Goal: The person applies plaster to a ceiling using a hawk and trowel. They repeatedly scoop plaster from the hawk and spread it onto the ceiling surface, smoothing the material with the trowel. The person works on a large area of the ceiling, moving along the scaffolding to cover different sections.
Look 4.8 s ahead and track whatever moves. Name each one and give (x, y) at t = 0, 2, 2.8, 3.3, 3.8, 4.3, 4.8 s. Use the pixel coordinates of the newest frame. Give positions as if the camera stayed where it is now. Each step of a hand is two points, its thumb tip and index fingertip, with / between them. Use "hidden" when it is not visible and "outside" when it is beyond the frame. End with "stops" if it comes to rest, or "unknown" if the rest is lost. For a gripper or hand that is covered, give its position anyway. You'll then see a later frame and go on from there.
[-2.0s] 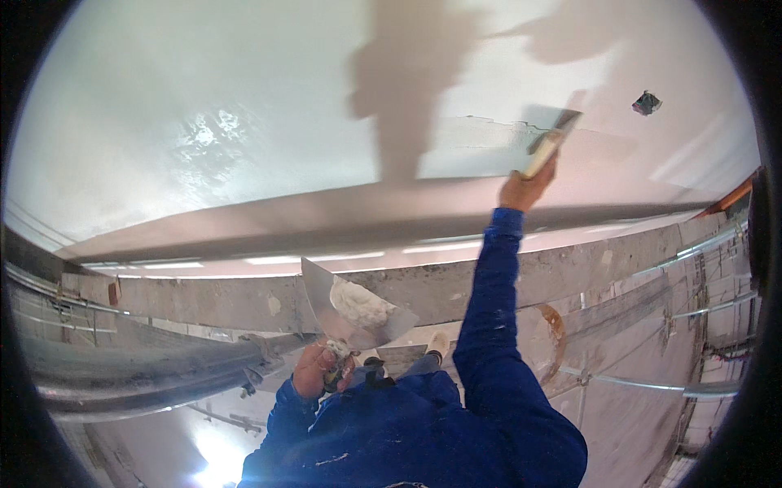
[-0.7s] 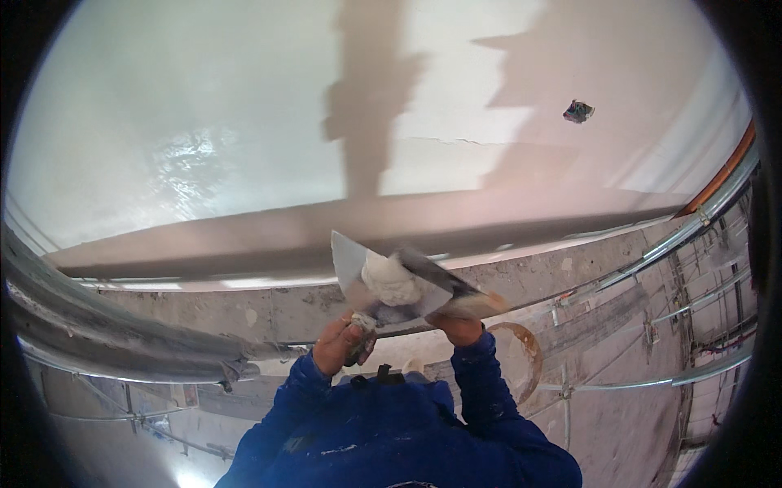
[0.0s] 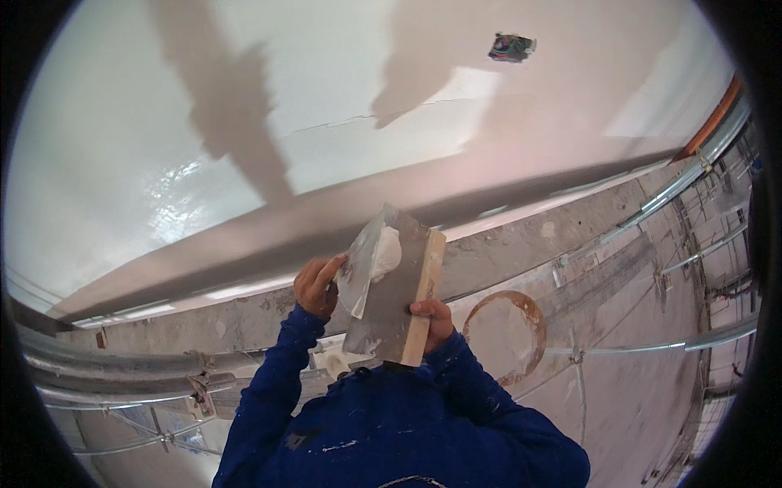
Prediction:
wide plastering trowel with wooden grip: (401, 293) (326, 246) (517, 183) (468, 146) (268, 209) (349, 271) (488, 211)
metal putty knife: (363, 266) (235, 321) (312, 291) (270, 316) (233, 333) (263, 308) (276, 282)
left hand: (335, 278)/(342, 259) (240, 354)/(251, 355) (293, 331)/(310, 333) (256, 352)/(272, 355) (219, 365)/(237, 370) (250, 347)/(266, 348) (260, 324)/(277, 324)
right hand: (417, 306)/(396, 287) (317, 286)/(324, 259) (497, 208)/(507, 196) (446, 173)/(471, 146) (269, 239)/(274, 208) (341, 314)/(352, 271) (466, 241)/(476, 230)

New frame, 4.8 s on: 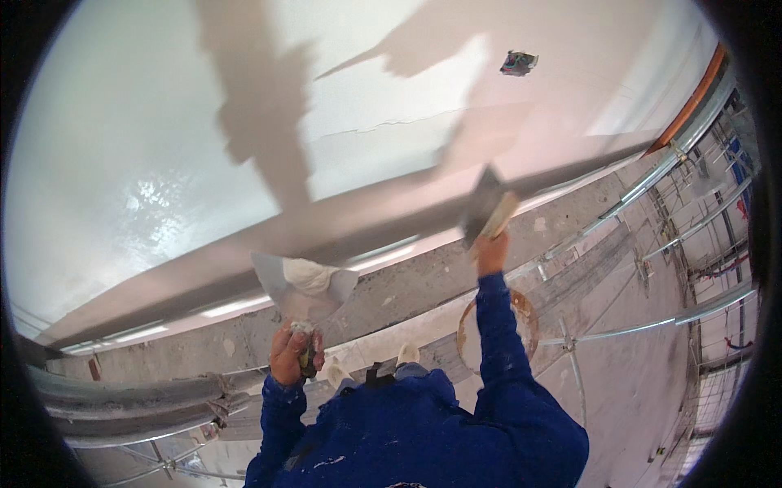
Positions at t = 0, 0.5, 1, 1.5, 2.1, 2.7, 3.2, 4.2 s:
wide plastering trowel with wooden grip: (489, 210) (508, 122) (292, 159) (353, 231) (389, 298) (516, 193) (503, 161) (320, 268)
metal putty knife: (304, 290) (291, 320) (253, 346) (261, 329) (342, 295) (357, 306) (316, 331) (253, 337)
left hand: (294, 335)/(307, 333) (286, 362)/(301, 359) (240, 388)/(262, 389) (260, 374)/(277, 371) (330, 312)/(327, 293) (340, 335)/(344, 312) (310, 353)/(307, 339) (267, 368)/(272, 369)
right hand: (471, 239)/(478, 229) (488, 145)/(513, 123) (287, 200)/(302, 160) (358, 286)/(363, 242) (419, 320)/(398, 294) (509, 216)/(511, 211) (486, 183)/(507, 163) (319, 305)/(320, 289)

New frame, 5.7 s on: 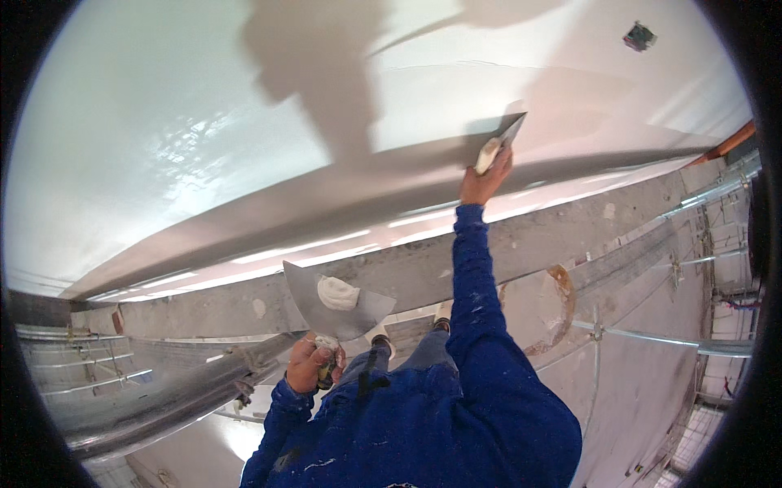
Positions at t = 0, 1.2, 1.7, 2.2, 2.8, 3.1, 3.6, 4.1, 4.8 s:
wide plastering trowel with wooden grip: (500, 142) (424, 330) (443, 312) (593, 185) (562, 147) (469, 164) (353, 225) (486, 309) (515, 231)
metal putty knife: (335, 305) (323, 325) (411, 298) (409, 283) (352, 314) (317, 335) (291, 334) (373, 304) (440, 232)
left hand: (325, 350)/(336, 346) (306, 364)/(324, 366) (378, 303)/(391, 291) (384, 309)/(398, 285) (343, 335)/(342, 319) (313, 348)/(308, 338) (304, 358)/(306, 355) (356, 346)/(361, 348) (418, 277)/(429, 294)
right hand: (477, 165)/(508, 143) (407, 346)/(400, 320) (464, 321)/(437, 297) (580, 199)/(582, 196) (543, 165)/(569, 146) (449, 184)/(479, 165) (346, 252)/(354, 234) (473, 335)/(467, 307) (523, 265)/(524, 261)

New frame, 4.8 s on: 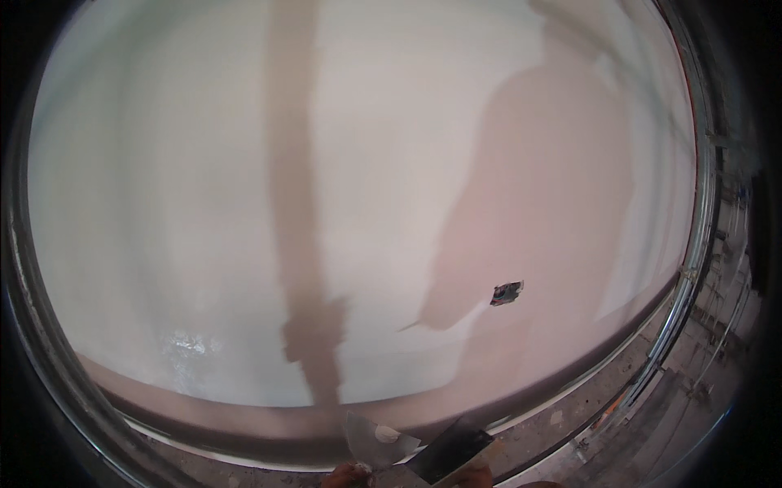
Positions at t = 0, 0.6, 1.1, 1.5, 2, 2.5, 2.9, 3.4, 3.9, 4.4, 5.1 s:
wide plastering trowel with wooden grip: (450, 451) (516, 454) (530, 452) (514, 420) (524, 389) (494, 391) (369, 428) (311, 454) outside outside (525, 404)
metal putty knife: (376, 444) (436, 449) (441, 454) (397, 472) outside outside outside outside (295, 485) outside (346, 487)
left hand: (360, 467)/(369, 480) (416, 471)/(420, 476) (428, 477)/(427, 485) outside outside outside outside outside outside outside/(300, 484) outside/(338, 484)
right hand: (460, 473)/(460, 470) (523, 472)/(522, 475) (528, 470)/(531, 455) (508, 439)/(512, 430) (512, 403)/(519, 399) (477, 409)/(495, 393) (349, 435)/(377, 428) (299, 469)/(311, 459) outside outside (517, 409)/(520, 408)

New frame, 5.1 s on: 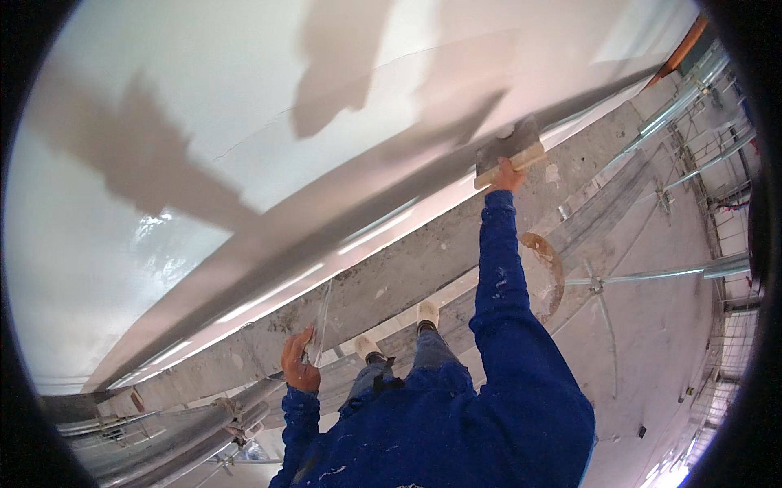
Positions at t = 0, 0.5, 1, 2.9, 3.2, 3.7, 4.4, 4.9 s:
wide plastering trowel with wooden grip: (510, 152) (496, 131) (415, 171) (450, 226) (551, 67) (501, 52) (170, 223) (273, 327)
metal putty knife: (320, 326) (321, 328) (282, 371) (349, 284) (334, 299) (305, 321) (227, 369) (244, 354)
left hand: (315, 345)/(310, 328) (316, 351)/(311, 335) (278, 381)/(273, 373) (321, 306)/(329, 282) (324, 328)/(322, 304) (303, 345)/(296, 330) (241, 384)/(239, 378) (250, 389)/(262, 378)
right hand: (501, 158)/(505, 157) (484, 150)/(496, 137) (402, 195)/(422, 170) (473, 248)/(466, 238) (548, 83)/(549, 77) (480, 69)/(504, 38) (192, 257)/(173, 214) (305, 367)/(281, 328)

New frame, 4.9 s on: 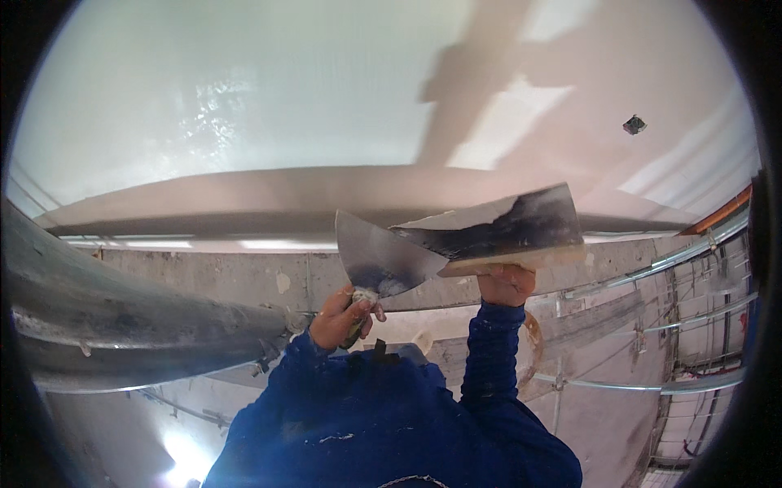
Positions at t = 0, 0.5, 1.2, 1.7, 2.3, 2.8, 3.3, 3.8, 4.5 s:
wide plastering trowel with wooden grip: (503, 232) (495, 264) (608, 206) (587, 174) (525, 245) (579, 223) (599, 175) (484, 160) (491, 245)
metal putty knife: (382, 261) (456, 241) (453, 265) (423, 277) (453, 258) (474, 235) (429, 260) (369, 276) (380, 272)
left hand: (366, 299)/(375, 295) (447, 275)/(447, 254) (430, 288)/(450, 263) (406, 300)/(418, 276) (438, 285)/(431, 295) (466, 265)/(464, 259) (428, 289)/(424, 286) (363, 308)/(365, 302) (369, 311)/(374, 311)
right hand: (505, 273)/(516, 234) (511, 277)/(501, 263) (600, 216)/(602, 214) (570, 187)/(593, 176) (523, 277)/(526, 265) (570, 236)/(574, 231) (582, 188)/(604, 175) (460, 176)/(498, 161) (494, 279)/(506, 248)

